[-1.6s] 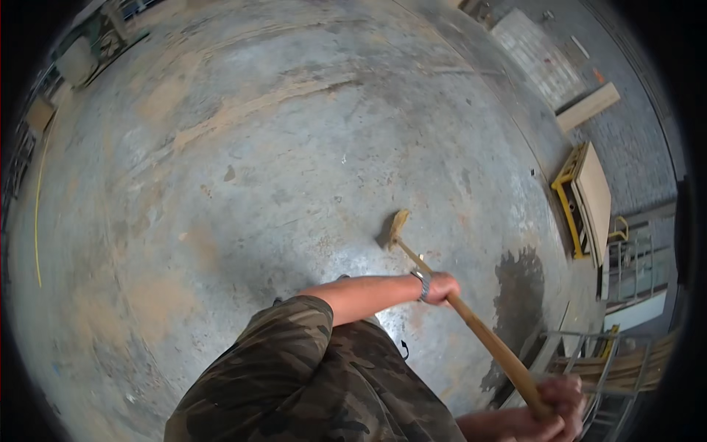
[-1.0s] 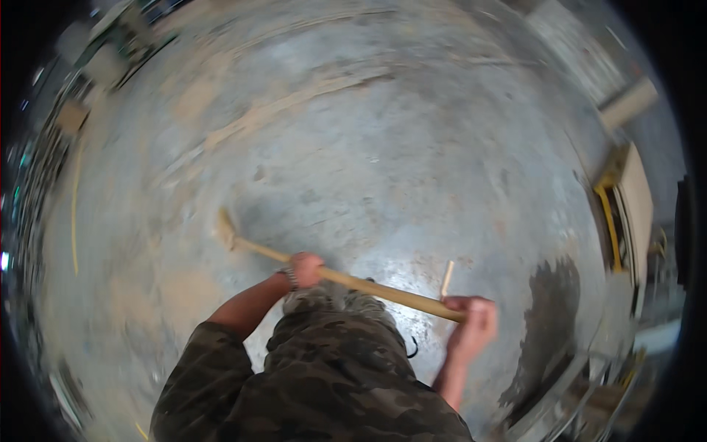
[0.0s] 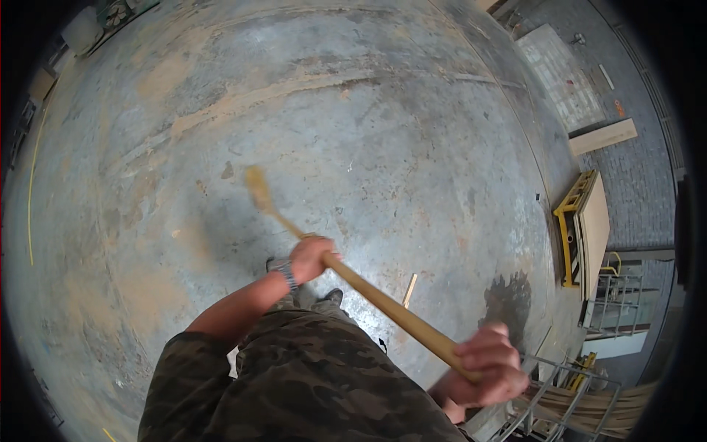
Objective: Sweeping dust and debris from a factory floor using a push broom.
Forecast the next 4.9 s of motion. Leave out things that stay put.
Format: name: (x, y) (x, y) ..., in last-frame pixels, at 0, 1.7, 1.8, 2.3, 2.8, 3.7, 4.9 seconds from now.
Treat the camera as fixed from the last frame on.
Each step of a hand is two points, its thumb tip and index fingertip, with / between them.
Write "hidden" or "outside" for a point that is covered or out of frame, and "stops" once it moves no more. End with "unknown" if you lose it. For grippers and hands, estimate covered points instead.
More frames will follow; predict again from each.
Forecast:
broom with bamboo handle: (342, 271) (293, 155) (317, 132) (269, 94) (201, 116) (237, 66) (206, 44)
left hand: (341, 258)/(326, 258) (285, 179)/(279, 178) (319, 164)/(308, 162) (296, 135)/(291, 133) (220, 142)/(215, 144) (243, 109)/(240, 109) (216, 87)/(214, 87)
right hand: (504, 374)/(488, 370) (442, 99)/(421, 110) (504, 79)/(479, 90) outside (307, 16)/(289, 34) outside outside

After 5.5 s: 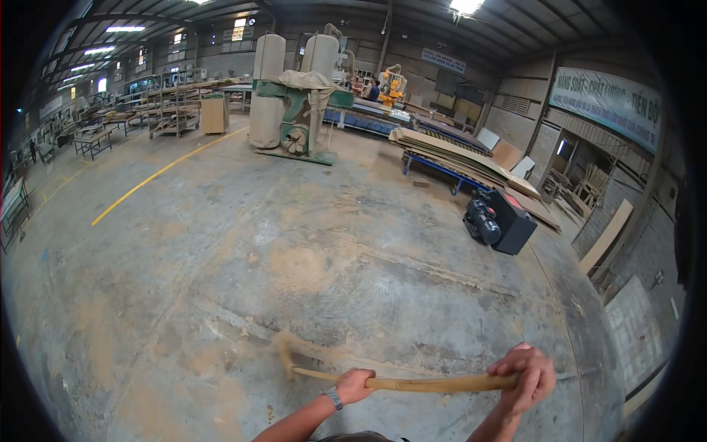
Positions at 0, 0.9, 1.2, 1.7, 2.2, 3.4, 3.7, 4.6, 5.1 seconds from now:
broom with bamboo handle: (382, 383) (321, 365) (323, 364) (286, 375) (247, 325) (252, 275) (255, 303) (159, 367) (146, 289)
left hand: (373, 386)/(368, 382) (303, 382)/(297, 384) (310, 422)/(302, 429) (304, 413)/(298, 424) (263, 320)/(258, 327) (264, 288)/(261, 288) (268, 327)/(265, 328) (178, 376)/(178, 377) (173, 295)/(168, 295)
right hand: (526, 363)/(511, 368) (412, 308)/(407, 308) (349, 316)/(345, 323) (268, 306)/(277, 317) (326, 278)/(332, 281) (302, 204)/(306, 209) (305, 191)/(299, 198) (151, 276)/(156, 281) (144, 228)/(152, 231)

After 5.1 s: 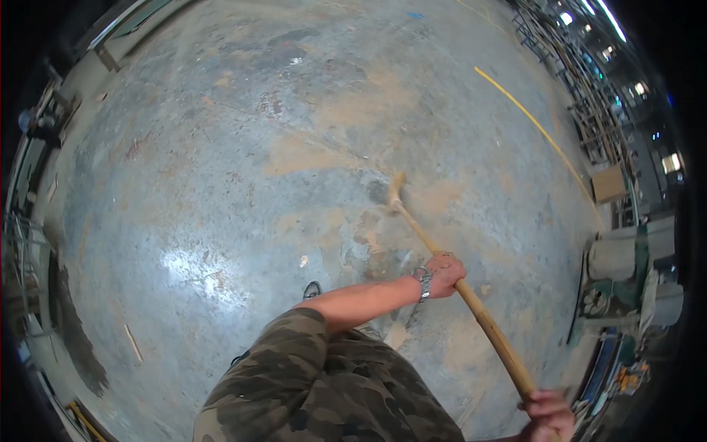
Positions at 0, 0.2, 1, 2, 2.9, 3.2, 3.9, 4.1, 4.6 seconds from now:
broom with bamboo handle: (465, 291) (434, 305) (503, 295) (517, 320) (398, 202) (294, 180) (480, 153) (491, 146) (347, 116)
left hand: (454, 285)/(454, 280) (412, 301)/(411, 297) (483, 292)/(484, 290) (476, 324)/(474, 317) (365, 222)/(364, 218) (278, 204)/(278, 203) (474, 181)/(473, 177) (478, 178)/(476, 172) (327, 150)/(322, 148)
right hand: (542, 428)/(539, 416) (554, 412)/(551, 403) (577, 368)/(571, 372) (605, 353)/(596, 360) (545, 228)/(535, 230) (386, 148)/(379, 145) (563, 151)/(562, 157) (607, 154)/(599, 159) (448, 89)/(448, 87)

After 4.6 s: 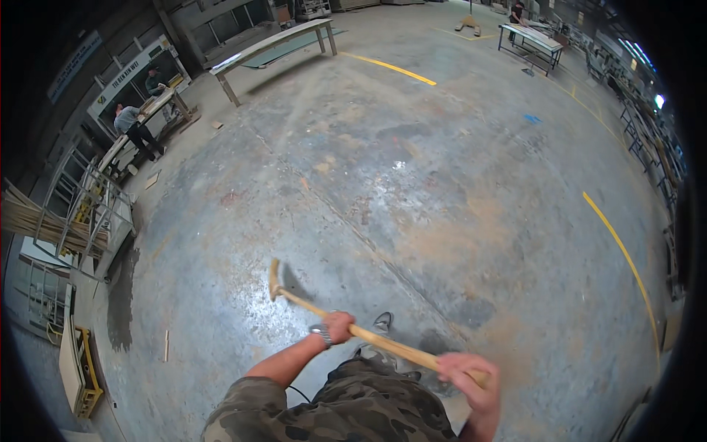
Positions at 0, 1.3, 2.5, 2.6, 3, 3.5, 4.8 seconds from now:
broom with bamboo handle: (362, 334) (487, 284) (558, 332) (540, 318) (445, 220) (547, 237) (563, 229)
left hand: (356, 332)/(352, 328) (475, 307)/(467, 299) (533, 350)/(533, 345) (513, 333)/(512, 328) (415, 234)/(414, 232) (536, 262)/(537, 262) (545, 247)/(545, 247)
right hand: (456, 376)/(457, 374) (576, 367)/(573, 370) (626, 415)/(627, 406) (621, 400)/(616, 399) (516, 230)/(517, 227) (622, 225)/(621, 234) (625, 238)/(622, 242)

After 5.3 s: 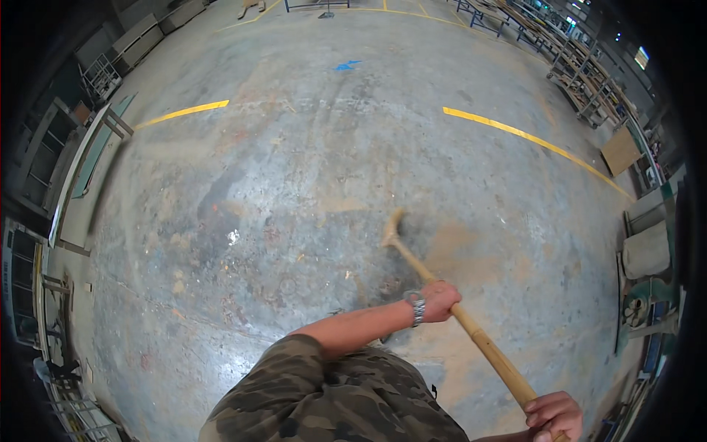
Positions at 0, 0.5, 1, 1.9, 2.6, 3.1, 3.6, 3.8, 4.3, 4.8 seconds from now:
broom with bamboo handle: (461, 315) (293, 243) (420, 206) (338, 155) (454, 121) (389, 96) (380, 116) (426, 119) (473, 96) (427, 118)
left hand: (450, 308)/(450, 306) (292, 256)/(291, 256) (427, 229)/(427, 229) (317, 185)/(310, 182) (458, 170)/(452, 168) (378, 139)/(377, 138) (366, 151)/(360, 152) (418, 161)/(416, 161) (464, 144)/(458, 142) (366, 131)/(359, 134)
right hand: (544, 428)/(545, 423) (361, 234)/(361, 234) (521, 189)/(524, 201) (390, 115)/(387, 119) (463, 69)/(466, 67) (444, 56)/(445, 62) (429, 79)/(427, 84) (486, 77)/(485, 78) (498, 38)/(506, 44) (438, 73)/(435, 77)

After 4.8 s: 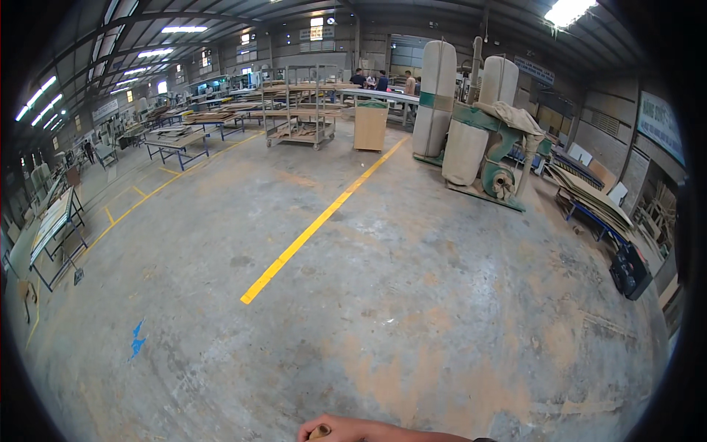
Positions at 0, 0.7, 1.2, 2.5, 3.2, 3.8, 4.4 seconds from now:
broom with bamboo handle: (319, 434) (320, 389) (259, 440) (234, 371) (161, 383) (240, 334) (222, 309)
left hand: outside (343, 379)/(336, 381) outside/(279, 441) (267, 379)/(263, 378) (188, 407)/(186, 406) (273, 347)/(272, 346) (238, 336)/(235, 334)
right hand: outside outside outside/(309, 441) (244, 328)/(253, 327) (151, 337)/(152, 339) (206, 331)/(210, 337) (239, 281)/(248, 282)

